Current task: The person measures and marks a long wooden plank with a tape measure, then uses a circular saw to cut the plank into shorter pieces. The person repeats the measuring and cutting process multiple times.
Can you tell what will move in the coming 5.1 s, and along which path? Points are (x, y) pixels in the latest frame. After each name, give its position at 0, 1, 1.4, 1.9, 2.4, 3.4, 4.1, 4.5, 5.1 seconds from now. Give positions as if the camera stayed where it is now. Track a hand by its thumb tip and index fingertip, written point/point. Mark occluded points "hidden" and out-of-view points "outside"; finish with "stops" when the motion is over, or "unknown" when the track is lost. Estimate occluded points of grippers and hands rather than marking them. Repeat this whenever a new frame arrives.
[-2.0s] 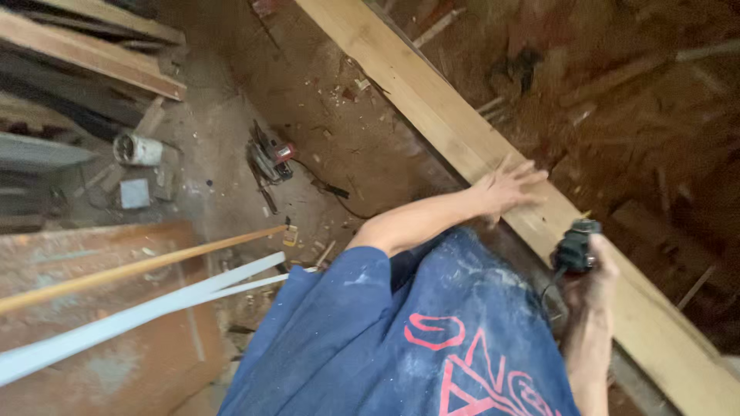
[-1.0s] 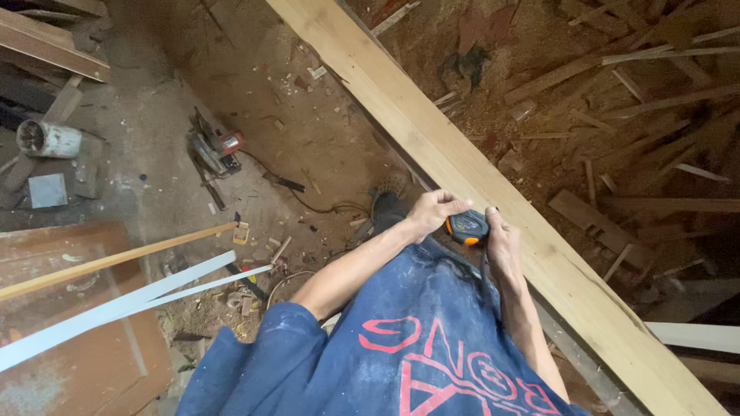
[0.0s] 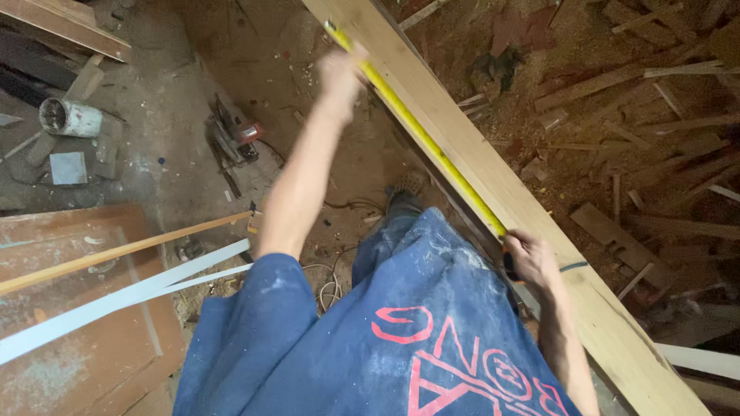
black and orange tape measure: (513, 262) (480, 195) (465, 191) (467, 193) (483, 170) (474, 180) hidden hidden hidden
left hand: (363, 48)/(363, 62) (435, 141)/(432, 139) (440, 154)/(437, 149) (448, 168)/(448, 161) (425, 156)/(423, 148) (381, 199)/(377, 188) (234, 178)/(231, 176) (222, 185)/(229, 186) (236, 129)/(245, 134)
right hand: (509, 235)/(503, 234) (461, 163)/(463, 166) (458, 161)/(458, 162) (466, 161)/(467, 161) (469, 160)/(491, 156) (452, 176)/(456, 163) (250, 127)/(255, 121) (221, 123)/(228, 121) (238, 128)/(235, 134)

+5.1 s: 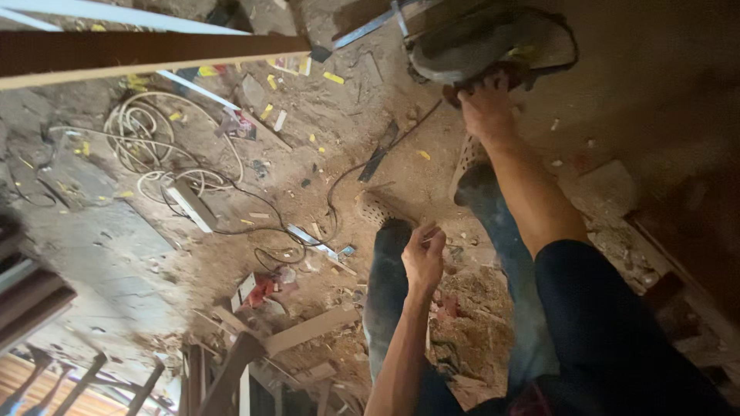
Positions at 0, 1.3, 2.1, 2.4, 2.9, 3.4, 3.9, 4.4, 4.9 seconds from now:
red and grey circular saw: (486, 52) outside outside outside outside outside outside outside outside
T-shaped saw guide fence: (376, 23) outside outside outside (466, 265) (467, 255) (465, 267) stops
left hand: (439, 235)/(431, 224) outside outside outside outside outside/(450, 408) outside outside outside
right hand: (471, 117)/(465, 96) outside outside outside outside outside outside outside outside

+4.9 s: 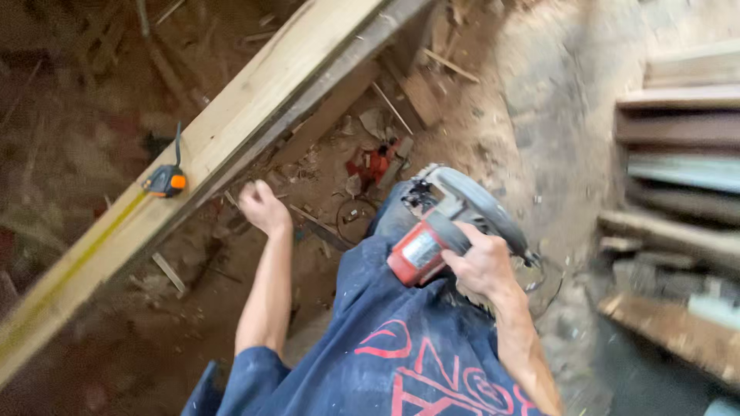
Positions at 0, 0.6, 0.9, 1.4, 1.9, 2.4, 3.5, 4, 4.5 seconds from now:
black and orange tape measure: (165, 181) (165, 181) (165, 181) (165, 181) (165, 181) (166, 169) outside outside outside
red and grey circular saw: (454, 228) (494, 68) (429, 71) (437, 105) (470, 172) (461, 199) (481, 73) (480, 41) (500, 16)
left hand: (258, 181)/(253, 185) (231, 136)/(205, 145) (394, 100)/(407, 109) (425, 128)/(428, 119) (472, 205)/(481, 199) (465, 223)/(472, 220) (465, 108)/(475, 106) (472, 65)/(478, 66) (504, 53)/(493, 60)
right hand: (445, 251)/(451, 223) (510, 95)/(503, 67) (461, 91)/(432, 71) (480, 90)/(452, 113) (250, 159)/(210, 151) (185, 177)/(171, 182) outside outside outside

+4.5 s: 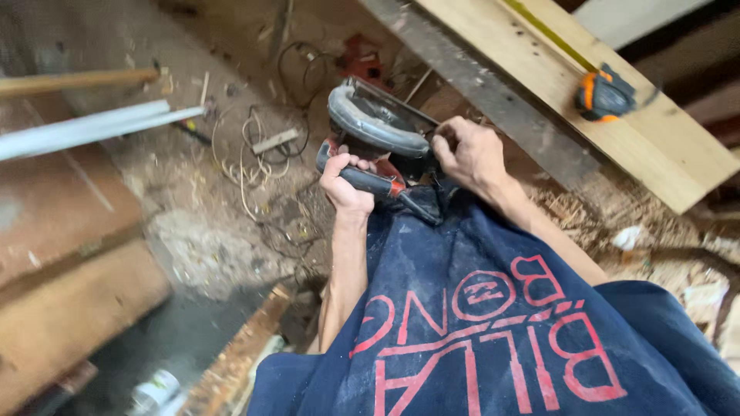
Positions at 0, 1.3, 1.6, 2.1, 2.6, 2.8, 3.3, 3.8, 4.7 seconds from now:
red and grey circular saw: (379, 144) (276, 176) (277, 167) (273, 164) (284, 170) (288, 171) (292, 173) (302, 176) (284, 187)
left hand: (344, 155)/(344, 148) (241, 217)/(243, 203) (238, 205)/(242, 188) (238, 195)/(247, 179) (247, 195)/(256, 184) (252, 198)/(260, 187) (256, 200)/(264, 191) (270, 202)/(275, 196) (264, 185)/(267, 189)
right hand: (438, 138)/(442, 133) (285, 186)/(316, 126) (285, 178)/(320, 132) (289, 175)/(332, 146) (333, 194)/(324, 171) (329, 192)/(330, 172) (330, 172)/(336, 179) (343, 185)/(341, 161) (290, 213)/(271, 187)

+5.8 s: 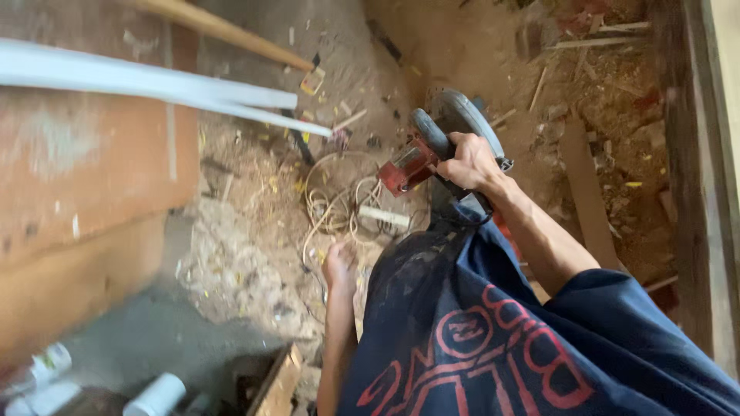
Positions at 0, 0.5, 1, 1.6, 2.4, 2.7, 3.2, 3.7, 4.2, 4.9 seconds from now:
red and grey circular saw: (445, 144) (473, 13) (477, 35) (473, 47) stops
red electric planer: (508, 225) (508, 225) (508, 225) (508, 225) (508, 225) (508, 225) (508, 225) (508, 225) (493, 242) (494, 172)
left hand: (339, 244)/(345, 243) (382, 121)/(373, 120) (392, 99)/(384, 88) (391, 87)/(386, 71) outside (422, 73)/(425, 63) (493, 234)/(494, 228) (491, 202)/(490, 198) (475, 186)/(473, 184) (482, 179)/(480, 176)
right hand: (439, 169)/(446, 153) (460, 24)/(470, 15) (473, 50)/(476, 42) (460, 66)/(472, 62) (417, 181)/(418, 180) (411, 233)/(413, 231) (481, 249)/(480, 250) (497, 197)/(505, 207) (487, 217)/(496, 228) (477, 170)/(480, 172)

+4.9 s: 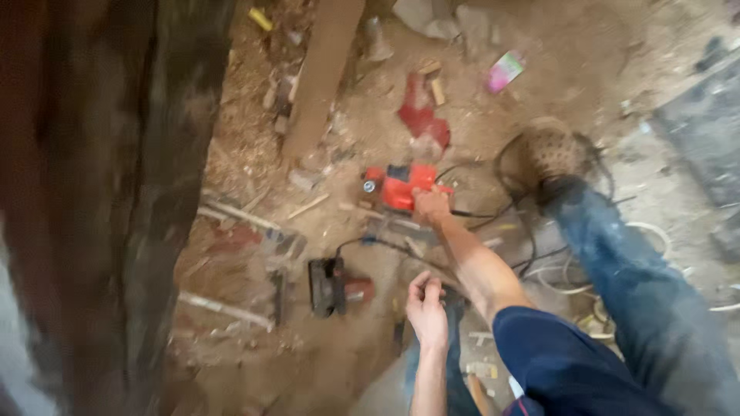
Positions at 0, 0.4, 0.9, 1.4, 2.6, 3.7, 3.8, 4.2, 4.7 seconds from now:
left hand: (434, 279)/(432, 273) (438, 326)/(434, 314) (681, 296)/(617, 252) unknown
right hand: (421, 208)/(419, 198) (471, 212)/(477, 202) outside outside unknown

